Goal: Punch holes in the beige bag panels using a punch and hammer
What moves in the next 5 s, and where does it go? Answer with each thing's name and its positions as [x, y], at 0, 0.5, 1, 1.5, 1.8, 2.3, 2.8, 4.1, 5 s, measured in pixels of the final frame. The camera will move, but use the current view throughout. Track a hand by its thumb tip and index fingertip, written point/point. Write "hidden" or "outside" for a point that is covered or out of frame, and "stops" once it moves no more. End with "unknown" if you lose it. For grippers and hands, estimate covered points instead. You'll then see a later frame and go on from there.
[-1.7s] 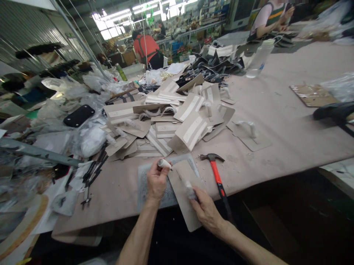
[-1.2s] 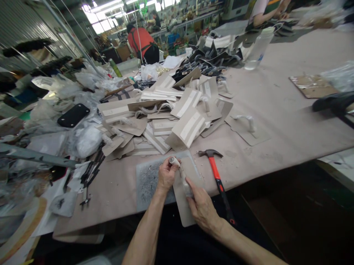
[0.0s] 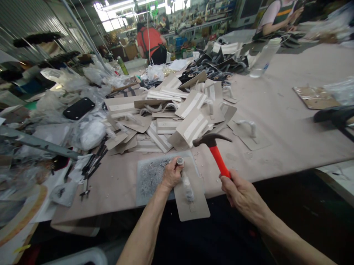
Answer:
red and black claw hammer: [223, 169] [250, 135] [222, 174] [225, 175] [225, 175] [225, 175] [225, 175] [261, 138] [226, 178]
white-wrapped metal punch: [180, 163] [181, 162] [181, 163] [173, 156] [161, 150] [177, 158] [181, 157] [185, 160] [176, 153]
left hand: [182, 166]/[184, 162] [182, 166]/[184, 162] [182, 167]/[184, 162] [178, 158]/[174, 156] [168, 152]/[163, 148] [182, 161]/[180, 156] [184, 159]/[183, 157] [187, 165]/[188, 161] [182, 157]/[180, 155]
right hand: [219, 177]/[222, 183] [225, 160]/[224, 159] [221, 177]/[225, 182] [188, 188]/[184, 188] [197, 177]/[196, 174] [187, 174]/[187, 168] [207, 174]/[212, 167] [240, 150]/[234, 146] [188, 183]/[188, 173]

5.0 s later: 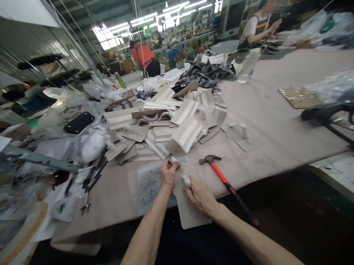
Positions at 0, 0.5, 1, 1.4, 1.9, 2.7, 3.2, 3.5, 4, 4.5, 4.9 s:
red and black claw hammer: [224, 180] [224, 180] [224, 180] [224, 180] [224, 180] [222, 180] [220, 183] [214, 167] [237, 138] [216, 173] [218, 174]
white-wrapped metal punch: [173, 160] [157, 175] [151, 176] [156, 174] [153, 174] [175, 162] [177, 162] [179, 163] [179, 163] [180, 164] [175, 159]
beige bag panel with handle: [191, 196] [170, 180] hidden hidden hidden hidden hidden hidden hidden hidden hidden
beige bag panel with handle: [185, 136] [185, 136] [185, 136] [181, 134] [192, 180] [188, 192] stops
left hand: [179, 163]/[177, 161] [160, 178]/[158, 176] [159, 176]/[157, 174] [160, 175]/[158, 173] [155, 174]/[156, 172] [179, 163]/[177, 160] [180, 165]/[179, 160] [182, 166]/[181, 162] [182, 167]/[183, 163] [183, 167]/[183, 164] [180, 161]/[177, 159]
right hand: [187, 188]/[186, 179] [170, 172]/[171, 169] [141, 195]/[138, 188] [184, 141]/[184, 141] [201, 196]/[201, 198] [220, 189]/[220, 185] [216, 186]/[217, 187] [209, 170]/[213, 178] [217, 150]/[220, 155] [215, 174]/[218, 177] [185, 193]/[181, 192]

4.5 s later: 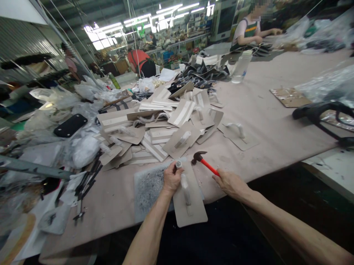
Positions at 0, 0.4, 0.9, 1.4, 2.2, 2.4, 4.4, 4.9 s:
red and black claw hammer: [216, 173] [217, 174] [217, 174] [217, 174] [210, 167] [205, 170] [217, 177] [217, 177]
white-wrapped metal punch: [179, 166] [173, 161] [166, 161] [175, 167] [178, 169] [179, 170] [161, 176] [164, 174]
left hand: [182, 169]/[181, 165] [178, 163]/[176, 161] [171, 163]/[168, 160] [179, 169]/[177, 166] [180, 174]/[183, 170] [180, 174]/[182, 170] [164, 177]/[167, 176] [169, 173]/[166, 171]
right hand: [214, 174]/[218, 178] [185, 195]/[181, 195] [185, 187]/[189, 182] [191, 185]/[193, 176] [207, 166]/[210, 174] [204, 174]/[210, 178] [128, 228]/[130, 226] unknown

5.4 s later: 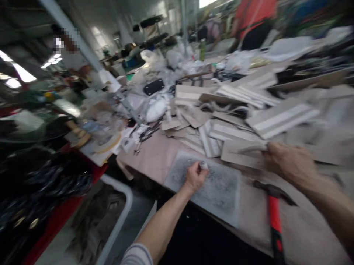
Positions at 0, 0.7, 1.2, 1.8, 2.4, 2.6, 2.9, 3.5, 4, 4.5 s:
red and black claw hammer: [275, 221] [275, 221] [275, 221] [282, 225] [310, 198] outside [275, 206] [288, 222] stops
white-wrapped metal punch: [203, 166] [213, 163] [225, 165] [229, 167] [231, 170] [230, 170] [230, 171] [226, 161] [227, 164] [229, 169]
beige bag panel with handle: [254, 153] [230, 203] [229, 205] [228, 204] [228, 204] [228, 204] [228, 204] [224, 201] [227, 207] [228, 208]
left hand: [209, 170]/[207, 166] [218, 166]/[216, 162] [230, 169]/[229, 166] [231, 172]/[232, 168] [231, 176]/[236, 173] [230, 175]/[235, 172] [229, 175]/[234, 173] [232, 167]/[229, 161] [233, 171]/[230, 165] [233, 175]/[233, 171]
right hand: [270, 154]/[277, 153] [229, 192]/[230, 185] [241, 199]/[243, 190] [275, 222]/[274, 223] [300, 204]/[306, 214] [339, 215]/[328, 215] [270, 211]/[274, 218] [224, 205]/[218, 199] [226, 191]/[230, 184] [226, 193]/[233, 183]

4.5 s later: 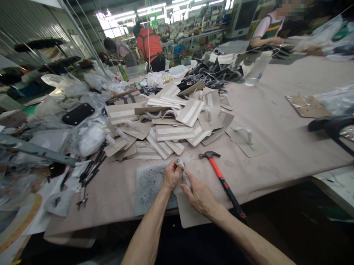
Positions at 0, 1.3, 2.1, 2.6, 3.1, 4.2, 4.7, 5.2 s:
white-wrapped metal punch: [179, 163] [183, 166] [182, 166] [161, 177] [160, 180] [160, 175] [160, 175] [51, 212]
beige bag panel with handle: [192, 195] [194, 196] [192, 195] [189, 183] outside hidden hidden hidden
beige bag panel with handle: [245, 140] [245, 140] [245, 140] hidden hidden [241, 142] [203, 174] [152, 220]
left hand: [183, 166]/[183, 163] [184, 170]/[187, 168] [186, 170]/[186, 167] [165, 177]/[164, 174] [165, 182]/[162, 178] [165, 174]/[163, 171] [163, 176]/[160, 174] [74, 203]/[66, 198]

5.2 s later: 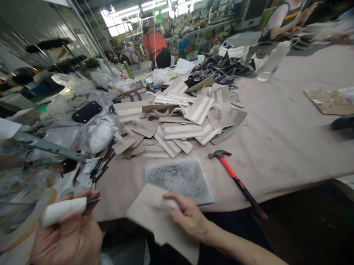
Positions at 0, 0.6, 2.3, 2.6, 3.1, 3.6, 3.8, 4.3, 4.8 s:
red and black claw hammer: [233, 175] [233, 175] hidden [226, 174] [234, 179] [234, 179] [234, 179] [234, 179] [231, 180]
white-wrapped metal punch: [69, 210] [184, 162] [186, 166] [187, 166] [186, 164] [171, 155] [183, 161] [186, 162] [188, 161]
beige bag panel with handle: [164, 219] [195, 194] [199, 197] [199, 197] [198, 192] [205, 195] [202, 194] stops
left hand: [90, 201]/[83, 196] [188, 164]/[187, 161] [190, 170]/[190, 168] [190, 170]/[190, 167] [191, 167]/[188, 164] [177, 156]/[173, 153] [189, 164]/[186, 161] [190, 163]/[188, 161] [192, 165]/[189, 161]
right hand: [173, 216]/[165, 201] [190, 190]/[191, 176] unknown

